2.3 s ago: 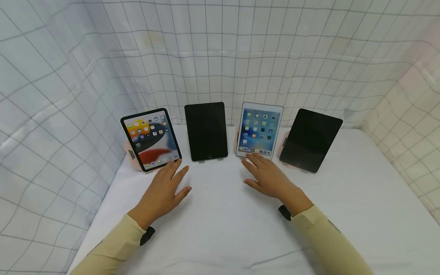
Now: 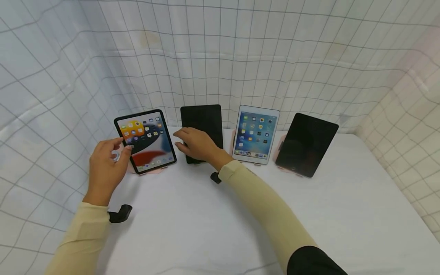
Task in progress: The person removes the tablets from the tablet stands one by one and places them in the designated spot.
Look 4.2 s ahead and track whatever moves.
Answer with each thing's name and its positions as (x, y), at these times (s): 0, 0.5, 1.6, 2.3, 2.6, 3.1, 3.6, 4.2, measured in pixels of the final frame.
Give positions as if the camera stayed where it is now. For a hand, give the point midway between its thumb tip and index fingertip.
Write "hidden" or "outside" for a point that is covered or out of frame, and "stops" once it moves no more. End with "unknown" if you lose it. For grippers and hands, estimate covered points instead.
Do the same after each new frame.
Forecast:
black-framed tablet with colorful screen: (146, 141) (146, 141) (146, 141) (145, 143) (146, 144) (146, 144) (146, 152) (143, 165)
left hand: (119, 142) (113, 136) (114, 134) (112, 137) (112, 140) (115, 140) (112, 144) (110, 154)
right hand: (168, 140) (162, 132) (157, 127) (160, 128) (161, 131) (164, 131) (164, 137) (162, 148)

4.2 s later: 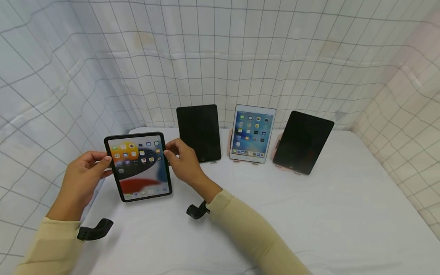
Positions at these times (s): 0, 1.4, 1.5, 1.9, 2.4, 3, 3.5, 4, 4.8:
black-framed tablet with colorful screen: (140, 167) (135, 206) (134, 208) (134, 212) (134, 215) (134, 220) (134, 223) stops
left hand: (106, 157) (105, 188) (105, 190) (107, 194) (107, 196) (107, 201) (108, 204) (110, 205) (111, 206)
right hand: (158, 149) (155, 183) (155, 185) (155, 189) (155, 192) (155, 196) (156, 199) stops

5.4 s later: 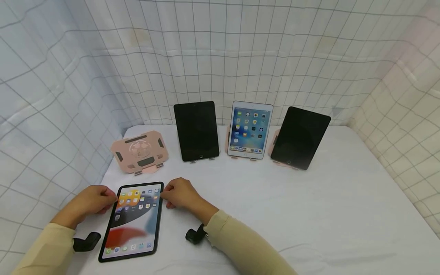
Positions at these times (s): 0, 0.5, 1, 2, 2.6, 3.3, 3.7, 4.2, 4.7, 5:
black tablet with dark screen: (197, 131) (197, 131) (197, 131) (197, 131) (197, 131) (197, 132) (197, 132) (197, 133) (197, 140) (198, 144)
left hand: (110, 198) (134, 165) (162, 143) (169, 121) (169, 121) (169, 122) (169, 123) (168, 124) (168, 130) (167, 136)
right hand: (156, 194) (180, 164) (202, 136) (209, 115) (208, 114) (209, 116) (210, 117) (211, 117) (213, 123) (214, 127)

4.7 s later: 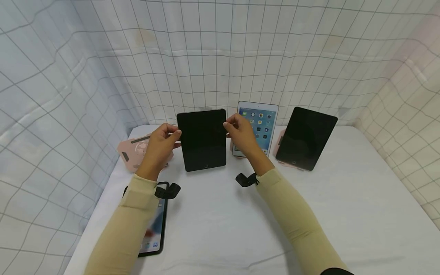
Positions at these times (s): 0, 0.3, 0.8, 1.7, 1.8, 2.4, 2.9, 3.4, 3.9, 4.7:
black tablet with dark screen: (203, 141) (203, 145) (203, 155) (198, 169) (197, 171) (194, 182) (192, 190) (191, 197) (189, 202) (190, 208)
left hand: (174, 131) (173, 136) (171, 143) (166, 157) (166, 158) (163, 164) (162, 172) (161, 179) (160, 184) (160, 189)
right hand: (218, 123) (219, 127) (221, 136) (214, 148) (213, 149) (210, 159) (208, 166) (206, 172) (205, 177) (204, 184)

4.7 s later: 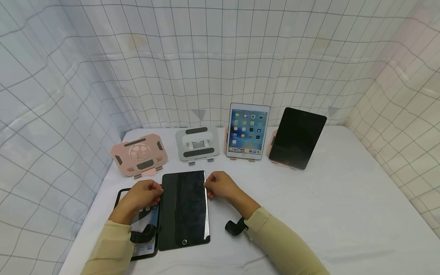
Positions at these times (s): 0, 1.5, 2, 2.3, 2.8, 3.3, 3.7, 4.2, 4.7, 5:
black tablet with dark screen: (184, 209) (185, 212) (186, 213) (194, 211) stops
left hand: (155, 191) (154, 194) (155, 195) (158, 190) (183, 166) (202, 146) (215, 134) (220, 120) (223, 116) (223, 117)
right hand: (198, 185) (198, 188) (198, 189) (199, 186) (222, 169) (254, 146) (263, 135) (264, 123) stops

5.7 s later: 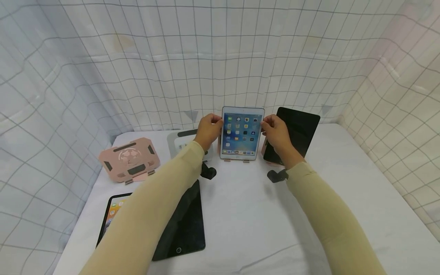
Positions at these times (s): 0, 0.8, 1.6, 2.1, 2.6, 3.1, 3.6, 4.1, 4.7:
white tablet with blue screen: (241, 133) (240, 139) (233, 157) (229, 168) (227, 178) (228, 187) (226, 197) (226, 203) (226, 207)
left hand: (215, 120) (213, 125) (204, 142) (200, 152) (197, 161) (197, 169) (194, 179) (194, 185) (193, 190)
right hand: (255, 122) (255, 126) (248, 139) (244, 148) (241, 156) (241, 163) (238, 173) (237, 178) (234, 183)

